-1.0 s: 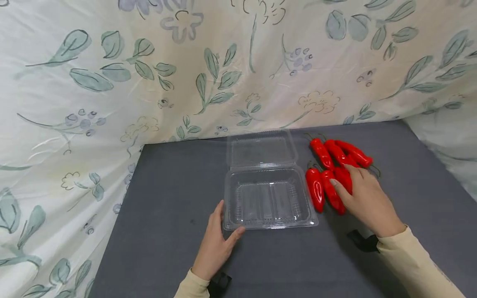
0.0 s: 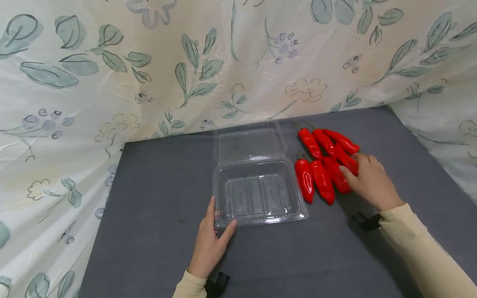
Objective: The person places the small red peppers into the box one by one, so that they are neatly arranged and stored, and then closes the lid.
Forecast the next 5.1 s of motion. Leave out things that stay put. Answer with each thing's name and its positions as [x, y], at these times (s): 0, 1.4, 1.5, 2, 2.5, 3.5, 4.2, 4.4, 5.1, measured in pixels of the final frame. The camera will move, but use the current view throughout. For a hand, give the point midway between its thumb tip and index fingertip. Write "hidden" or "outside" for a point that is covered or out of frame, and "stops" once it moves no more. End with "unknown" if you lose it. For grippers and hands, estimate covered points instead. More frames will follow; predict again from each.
small red pepper, smooth and tapered: [342, 141] [341, 138] [341, 138] [342, 137] [342, 137] [344, 130] [335, 127] [332, 127] [316, 130]
right hand: [351, 163] [348, 139] [348, 139] [348, 143] [349, 144] [350, 138] [342, 132] [339, 132] [326, 136]

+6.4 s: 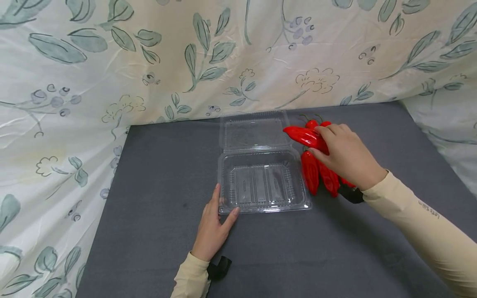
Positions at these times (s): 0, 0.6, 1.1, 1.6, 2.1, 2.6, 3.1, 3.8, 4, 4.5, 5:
small red pepper, smooth and tapered: [306, 137] [294, 145] [281, 150] [270, 155] [261, 158] [255, 160] [251, 162] [252, 168] stops
right hand: [317, 142] [304, 150] [290, 154] [277, 159] [267, 161] [260, 162] [256, 165] [258, 171] stops

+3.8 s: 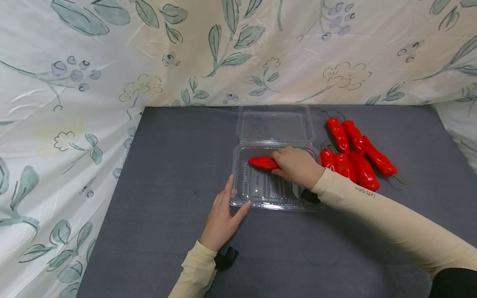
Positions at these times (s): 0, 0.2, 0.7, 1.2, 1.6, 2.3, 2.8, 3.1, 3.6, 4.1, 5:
right hand: [274, 167] [275, 168] [275, 167] [275, 166] [276, 166] [282, 155] [300, 140] [315, 137] [339, 138] [353, 140] [376, 150]

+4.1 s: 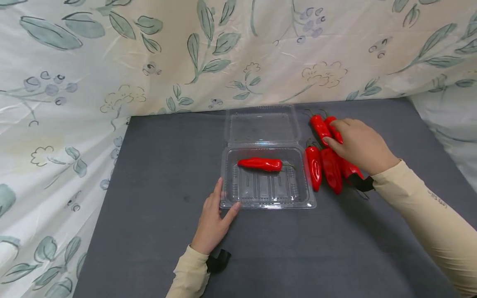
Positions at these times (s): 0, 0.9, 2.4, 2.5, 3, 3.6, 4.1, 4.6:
small red pepper, long and wrinkled: [359, 149] [359, 149] [364, 151] [364, 151] [367, 149] [369, 145] [364, 144] [354, 145]
right hand: [332, 135] [357, 144] [364, 155] [365, 155] [367, 151] [367, 146] [360, 145] [352, 144]

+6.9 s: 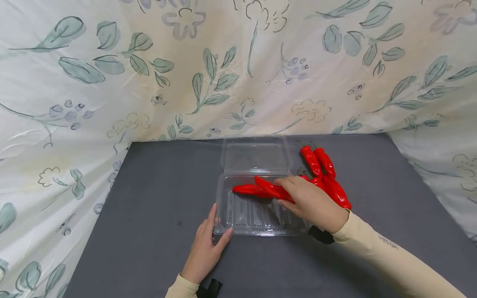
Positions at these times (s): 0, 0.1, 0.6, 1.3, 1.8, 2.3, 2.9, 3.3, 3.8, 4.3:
small red pepper, long and wrinkled: [278, 192] [275, 194] [266, 203] [263, 214] [261, 219] stops
right hand: [278, 196] [276, 198] [268, 207] [265, 217] [263, 224] [263, 225] [263, 224] [272, 207] [317, 180] [342, 189]

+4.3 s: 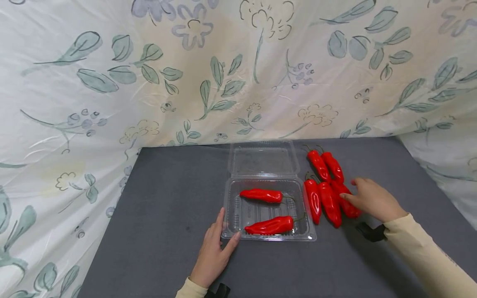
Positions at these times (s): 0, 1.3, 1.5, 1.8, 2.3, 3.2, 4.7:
small red pepper, plump: [345, 199] [346, 197] [346, 197] [346, 195] [347, 194] [348, 189] [306, 180]
right hand: [350, 194] [350, 203] [351, 202] [349, 201] [351, 201] [352, 195] [310, 183]

